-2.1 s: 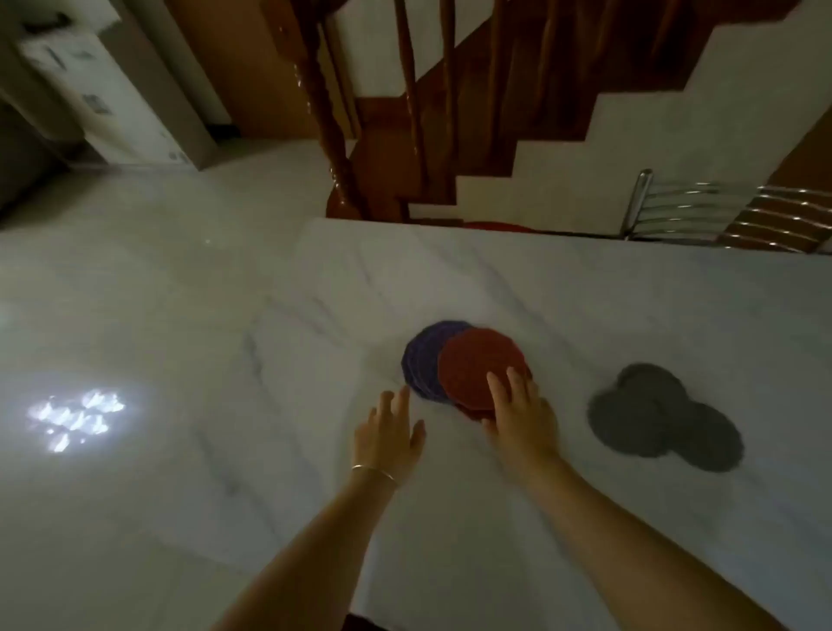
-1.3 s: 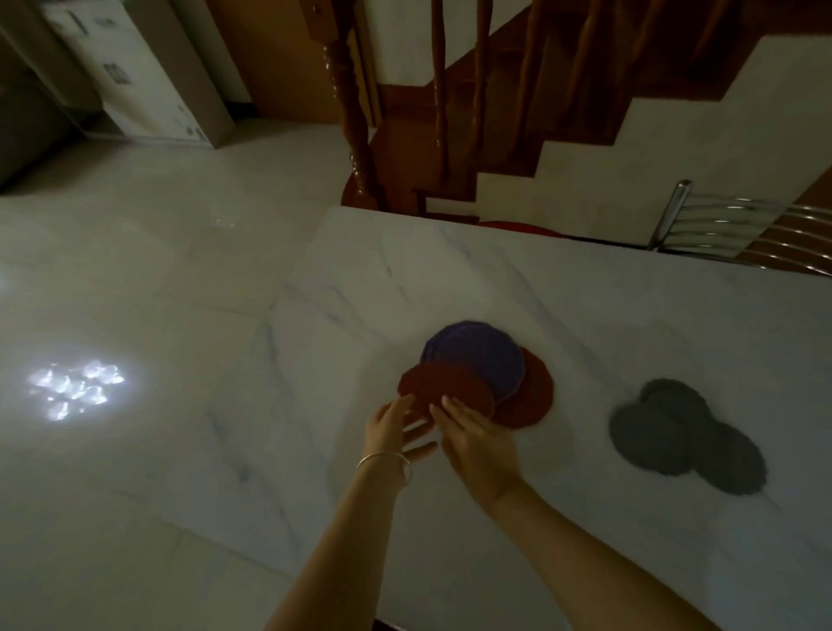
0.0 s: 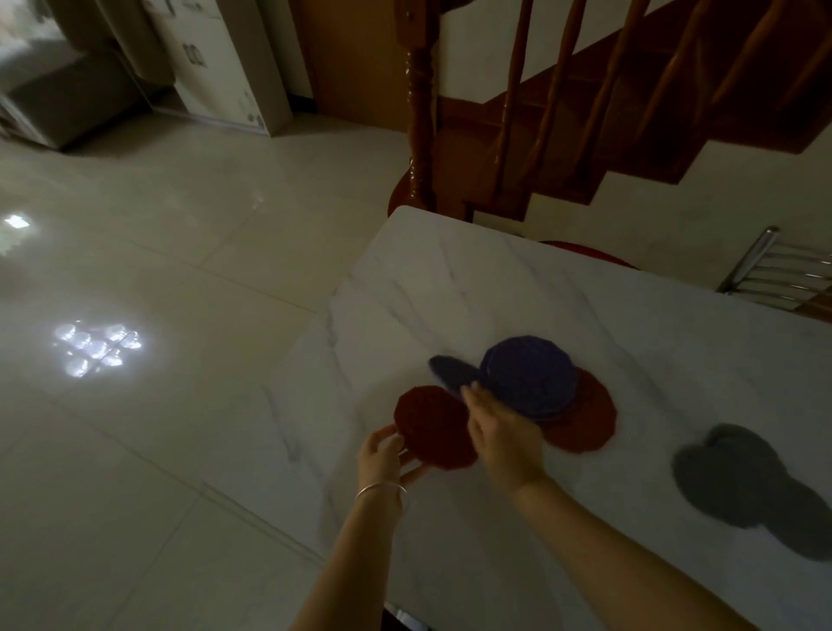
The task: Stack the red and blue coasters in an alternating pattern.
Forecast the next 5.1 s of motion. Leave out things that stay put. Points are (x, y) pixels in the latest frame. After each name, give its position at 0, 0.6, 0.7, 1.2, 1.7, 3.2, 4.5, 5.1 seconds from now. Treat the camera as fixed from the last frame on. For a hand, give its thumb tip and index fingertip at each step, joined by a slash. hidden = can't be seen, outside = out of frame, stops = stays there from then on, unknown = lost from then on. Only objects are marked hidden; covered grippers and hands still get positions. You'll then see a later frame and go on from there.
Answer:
blue polygonal coaster: (462, 377) (444, 426) (445, 424) (439, 426) (437, 426) hidden hidden hidden
blue polygonal coaster: (530, 376) (530, 376) (530, 376) (530, 376) (531, 374) (438, 426) (428, 427) hidden
blue polygonal coaster: hidden hidden hidden hidden hidden (532, 379) (447, 418) (444, 425)
left hand: (403, 443)/(406, 428) (415, 443)/(402, 431) (416, 437)/(405, 428) (411, 442)/(403, 431) (404, 443)/(398, 430) (413, 443)/(403, 428) (404, 424)/(407, 429) (418, 440)/(410, 435)
right hand: (472, 430)/(470, 395) (452, 468)/(436, 441) (456, 463)/(439, 439) (476, 423)/(467, 397) (518, 407)/(522, 371) (535, 414)/(535, 371) (447, 485)/(433, 455) (502, 432)/(504, 391)

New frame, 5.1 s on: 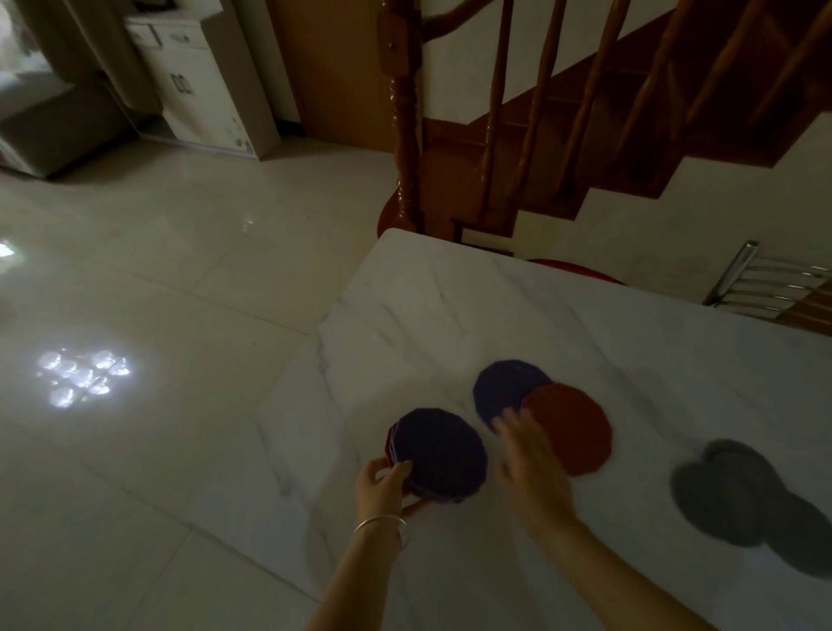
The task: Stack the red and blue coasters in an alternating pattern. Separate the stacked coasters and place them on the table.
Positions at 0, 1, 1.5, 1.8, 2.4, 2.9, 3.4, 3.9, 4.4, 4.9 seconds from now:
red polygonal coaster: (567, 428) (451, 440) (442, 453) (441, 453) (440, 452) (435, 456) hidden hidden hidden hidden
blue polygonal coaster: (512, 397) (512, 397) (512, 397) (515, 401) (493, 374) (443, 449) (438, 453) (542, 447) outside outside
left hand: (413, 470)/(405, 464) (402, 457)/(405, 461) (413, 469)/(403, 460) (410, 471)/(402, 461) (396, 460)/(402, 460) (407, 457)/(403, 457) (412, 468)/(405, 460) (497, 451)/(496, 438) outside outside
right hand: (498, 458)/(499, 416) (438, 502)/(426, 447) (509, 425)/(510, 389) (516, 436)/(524, 388) (509, 429)/(512, 392) (447, 537)/(436, 485) (458, 479)/(455, 445) (555, 463)/(584, 423) outside outside

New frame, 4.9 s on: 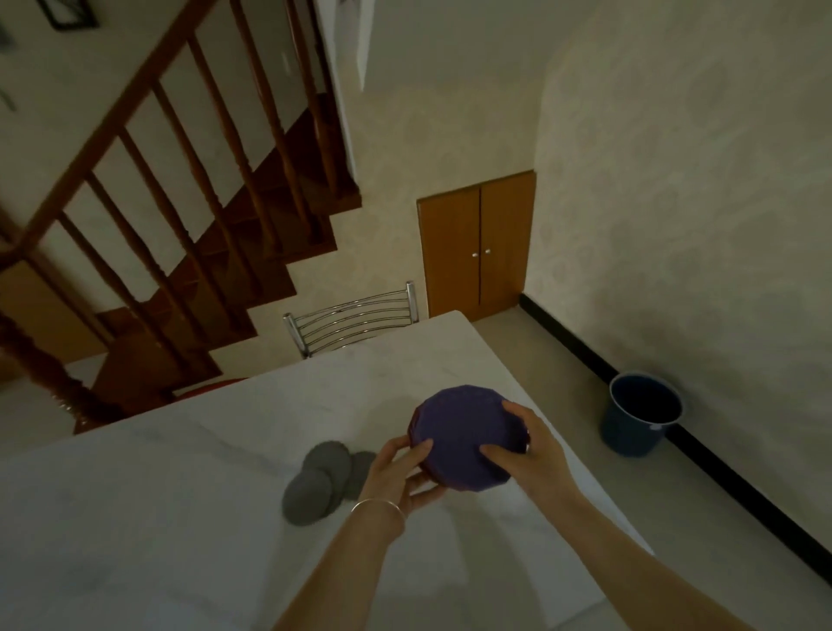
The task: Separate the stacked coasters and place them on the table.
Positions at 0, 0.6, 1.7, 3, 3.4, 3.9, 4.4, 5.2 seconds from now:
blue polygonal coaster: hidden hidden hidden hidden hidden (358, 537) (320, 584) (267, 629)
red polygonal coaster: hidden (463, 399) (463, 390) (430, 445) (441, 443) (377, 514) (381, 540) (411, 579)
blue polygonal coaster: (469, 437) (475, 394) (477, 377) (483, 419) stops
left hand: (437, 446)/(427, 441) (438, 398)/(435, 399) (448, 397)/(443, 398) (412, 463)/(407, 464) (420, 460)/(412, 458) (336, 530)/(336, 526) (289, 584)/(289, 578) outside
right hand: (480, 448)/(501, 403) (490, 405)/(501, 369) (504, 401)/(492, 374) (506, 434)/(492, 420) (463, 473)/(456, 408) (367, 568)/(400, 484) (374, 587)/(401, 528) (410, 628)/(425, 578)

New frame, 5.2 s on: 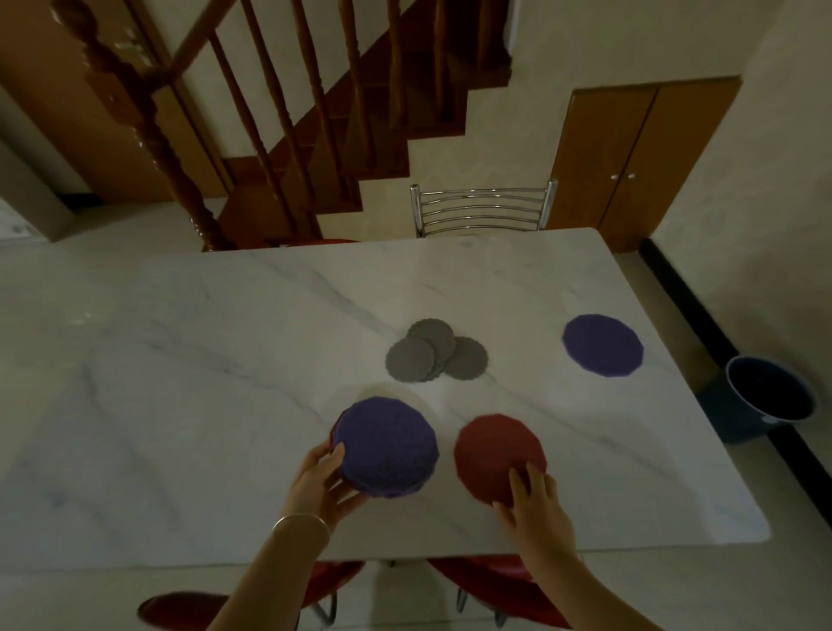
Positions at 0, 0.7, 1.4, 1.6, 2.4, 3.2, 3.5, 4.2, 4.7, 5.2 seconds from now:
blue polygonal coaster: hidden hidden (139, 456) (111, 452) (98, 465) (93, 451) (15, 430) outside (88, 261) (84, 279)
blue polygonal coaster: (385, 446) (260, 436) (173, 428) (206, 442) (230, 468) (225, 469) stops
left hand: (350, 450)/(349, 442) (218, 438)/(231, 432) (98, 455)/(119, 446) (67, 458)/(87, 448) (51, 476)/(73, 464) (52, 459)/(65, 450) outside outside (55, 244)/(75, 251) (96, 261)/(106, 270)
right hand: (495, 495)/(514, 462) (210, 490)/(288, 400) (115, 465)/(191, 422) (155, 473)/(220, 435) (201, 509)/(246, 463) (199, 504)/(237, 461) (91, 439)/(133, 419) outside/(20, 310) (68, 254)/(94, 248) (31, 264)/(26, 255)

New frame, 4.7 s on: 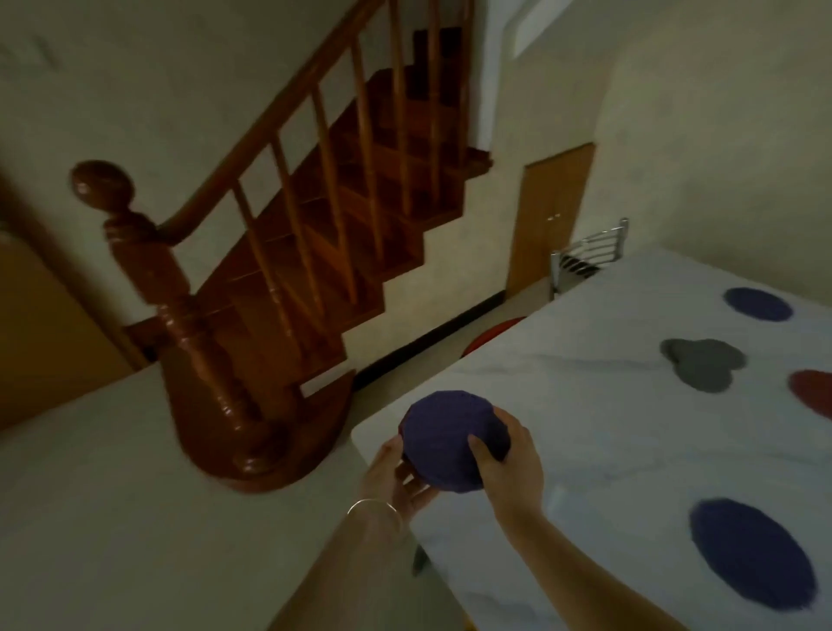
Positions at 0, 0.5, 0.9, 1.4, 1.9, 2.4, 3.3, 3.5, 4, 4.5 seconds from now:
blue polygonal coaster: hidden hidden hidden hidden (442, 440) (463, 471) (471, 375) (457, 340) (481, 320) (545, 295)
blue polygonal coaster: (454, 440) (507, 453) (519, 490) (495, 470) (520, 529) stops
left hand: (410, 442)/(417, 442) (470, 432)/(478, 438) (481, 454)/(486, 457) (465, 429)/(470, 433) (418, 407)/(424, 408) (437, 432)/(442, 436) (451, 354)/(457, 356) (443, 319)/(450, 323) (472, 300)/(477, 306) (539, 277)/(541, 280)
right hand: (470, 435)/(493, 409) (510, 455)/(564, 429) (519, 494)/(563, 477) (454, 481)/(504, 472) (472, 545)/(510, 549) (470, 565)/(507, 562) (456, 367)/(505, 379) (419, 331)/(480, 342) (448, 305)/(494, 323) (516, 274)/(556, 298)

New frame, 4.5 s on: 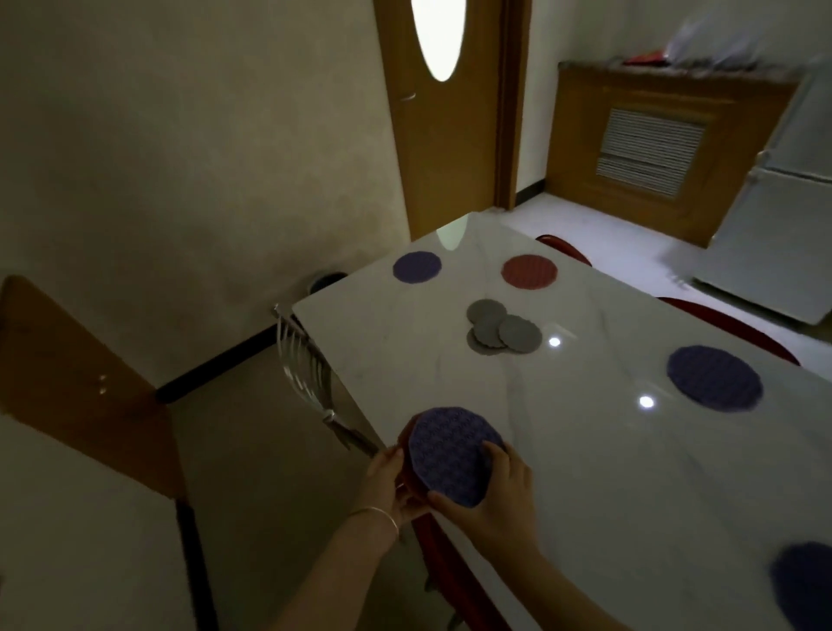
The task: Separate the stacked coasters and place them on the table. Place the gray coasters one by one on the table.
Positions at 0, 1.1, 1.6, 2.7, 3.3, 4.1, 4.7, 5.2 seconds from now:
red polygonal coaster: (442, 459) (514, 482) (474, 455) (426, 359) (394, 365) (394, 373) stops
blue polygonal coaster: (456, 455) (548, 512) (549, 547) (567, 558) stops
left hand: (405, 453)/(410, 450) (493, 448)/(498, 453) (452, 429)/(456, 429) (401, 339)/(407, 342) (371, 353)/(387, 345) (378, 375)/(406, 351) (424, 327)/(441, 298) (454, 313)/(465, 287)
right hand: (431, 497)/(482, 441) (495, 503)/(576, 522) (496, 541)/(578, 556) (446, 381)/(457, 378) (408, 386)/(416, 381) (383, 382)/(425, 376) (449, 326)/(484, 323) (494, 328)/(523, 325)

